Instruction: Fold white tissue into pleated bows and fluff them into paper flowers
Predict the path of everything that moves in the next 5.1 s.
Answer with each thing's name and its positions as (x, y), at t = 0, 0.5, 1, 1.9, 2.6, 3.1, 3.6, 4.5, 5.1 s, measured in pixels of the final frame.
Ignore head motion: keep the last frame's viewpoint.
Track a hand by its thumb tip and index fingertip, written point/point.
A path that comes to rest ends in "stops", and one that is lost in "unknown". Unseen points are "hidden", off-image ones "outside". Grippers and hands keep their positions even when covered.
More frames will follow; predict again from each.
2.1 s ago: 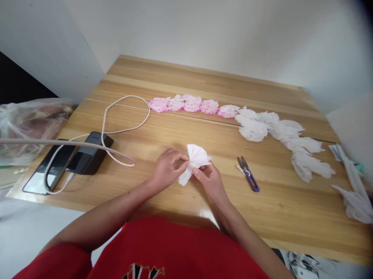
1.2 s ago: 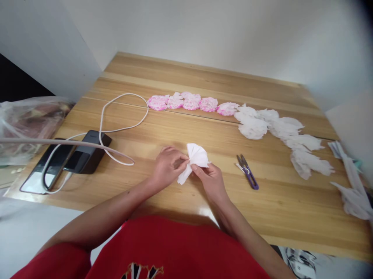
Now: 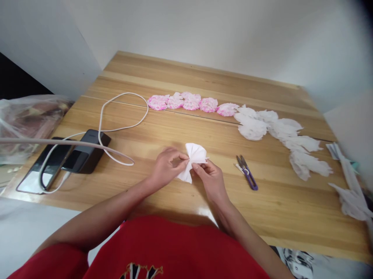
pleated white tissue bow: (192, 161) (193, 161) (195, 162) (196, 165) (199, 164) (200, 164) (199, 164) (202, 164) (209, 161)
left hand: (187, 160)/(188, 162) (187, 161)/(188, 164) (188, 162)/(189, 166) (190, 163)/(190, 167) (190, 168)/(191, 163) (192, 172)/(194, 162) (190, 169)/(192, 164) (191, 168)/(194, 151) (195, 169)/(194, 166)
right hand: (193, 164)/(193, 167) (192, 166)/(192, 170) (192, 165)/(192, 167) (192, 166)/(193, 163) (195, 166)/(195, 164) (196, 166)/(196, 164) (194, 168)/(195, 164) (197, 166)/(197, 166) (213, 159)/(205, 163)

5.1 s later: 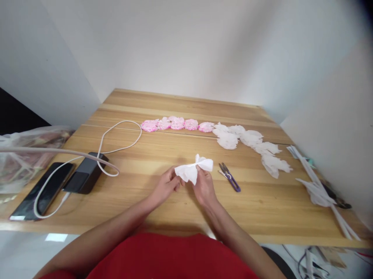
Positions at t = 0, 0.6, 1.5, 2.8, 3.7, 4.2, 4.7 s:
pleated white tissue bow: (194, 168) (192, 171) (191, 172) (195, 174) (183, 179) (177, 180) (178, 180)
left hand: (183, 176)/(183, 175) (199, 214)/(197, 217) (181, 174)/(183, 173) (181, 188)/(181, 187) (166, 179)/(168, 175) (170, 181)/(170, 184) (167, 179)/(169, 181)
right hand: (195, 165)/(191, 170) (192, 172)/(192, 173) (185, 176)/(186, 175) (195, 173)/(191, 174) (182, 179)/(182, 180) (173, 182)/(174, 182) (172, 182)/(174, 183)

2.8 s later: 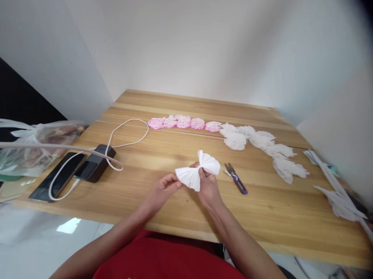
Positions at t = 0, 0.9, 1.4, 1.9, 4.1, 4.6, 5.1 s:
pleated white tissue bow: (198, 170) (186, 174) (180, 175) (180, 175) (178, 211) (182, 201) (178, 196)
left hand: (183, 182)/(183, 182) (169, 172)/(170, 168) (172, 174)/(173, 178) (170, 172)/(171, 174) (184, 216)/(190, 193) (187, 218)/(189, 193) (184, 207)/(188, 194)
right hand: (198, 168)/(194, 170) (185, 174)/(185, 176) (176, 176)/(177, 177) (174, 177)/(176, 177) (172, 211)/(173, 207) (176, 207)/(182, 191) (175, 203)/(175, 190)

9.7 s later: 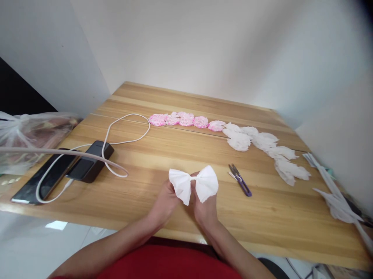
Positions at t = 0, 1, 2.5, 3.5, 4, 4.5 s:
pleated white tissue bow: (194, 182) (193, 182) (182, 186) (175, 206) (178, 216) (178, 210)
left hand: (198, 188)/(198, 181) (186, 180)/(187, 187) (178, 192)/(173, 186) (182, 212)/(182, 200) (185, 220)/(189, 210) (189, 234)/(188, 216)
right hand: (186, 179)/(190, 181) (187, 182)/(189, 182) (178, 187)/(179, 185) (172, 202)/(171, 210) (174, 213)/(174, 214) unknown

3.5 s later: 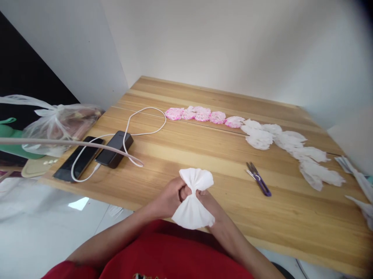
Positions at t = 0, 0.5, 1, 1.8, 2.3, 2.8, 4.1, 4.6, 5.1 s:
pleated white tissue bow: (194, 196) (197, 206) (199, 200) (198, 191) (197, 188) (197, 188) (202, 194) (200, 200) (198, 177)
left hand: (203, 202)/(202, 191) (205, 210)/(208, 202) (212, 222)/(209, 206) (211, 199)/(209, 195) (213, 197)/(203, 194) (208, 189)/(205, 193) (202, 190)/(200, 191) (201, 197)/(199, 197) (201, 175)/(202, 175)
right hand: (192, 191)/(189, 200) (194, 202)/(192, 204) unknown

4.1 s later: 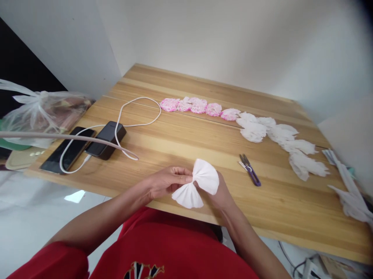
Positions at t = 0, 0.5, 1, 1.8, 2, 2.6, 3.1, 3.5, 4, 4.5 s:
pleated white tissue bow: (195, 184) (193, 190) (192, 168) (196, 159) (195, 159) (195, 157) (193, 156) (190, 152) (192, 156) (191, 155)
thin white tissue strip: (242, 165) (242, 165) (245, 166) (261, 148) (214, 153) (189, 151) (187, 150) stops
left hand: (195, 180)/(193, 181) (194, 187)/(192, 187) (195, 166)/(196, 166) (197, 158)/(194, 158) (197, 159)/(194, 158) (197, 157)/(192, 157) (196, 155)/(191, 157) (190, 148)/(186, 151) (194, 153)/(190, 155) (193, 151)/(188, 154)
right hand: (191, 181)/(195, 178) (192, 189)/(191, 173) (252, 173)/(249, 171) (259, 149)/(257, 153) (217, 158)/(216, 160) (200, 158)/(194, 157) (198, 162)/(192, 154) (199, 159)/(196, 159) stops

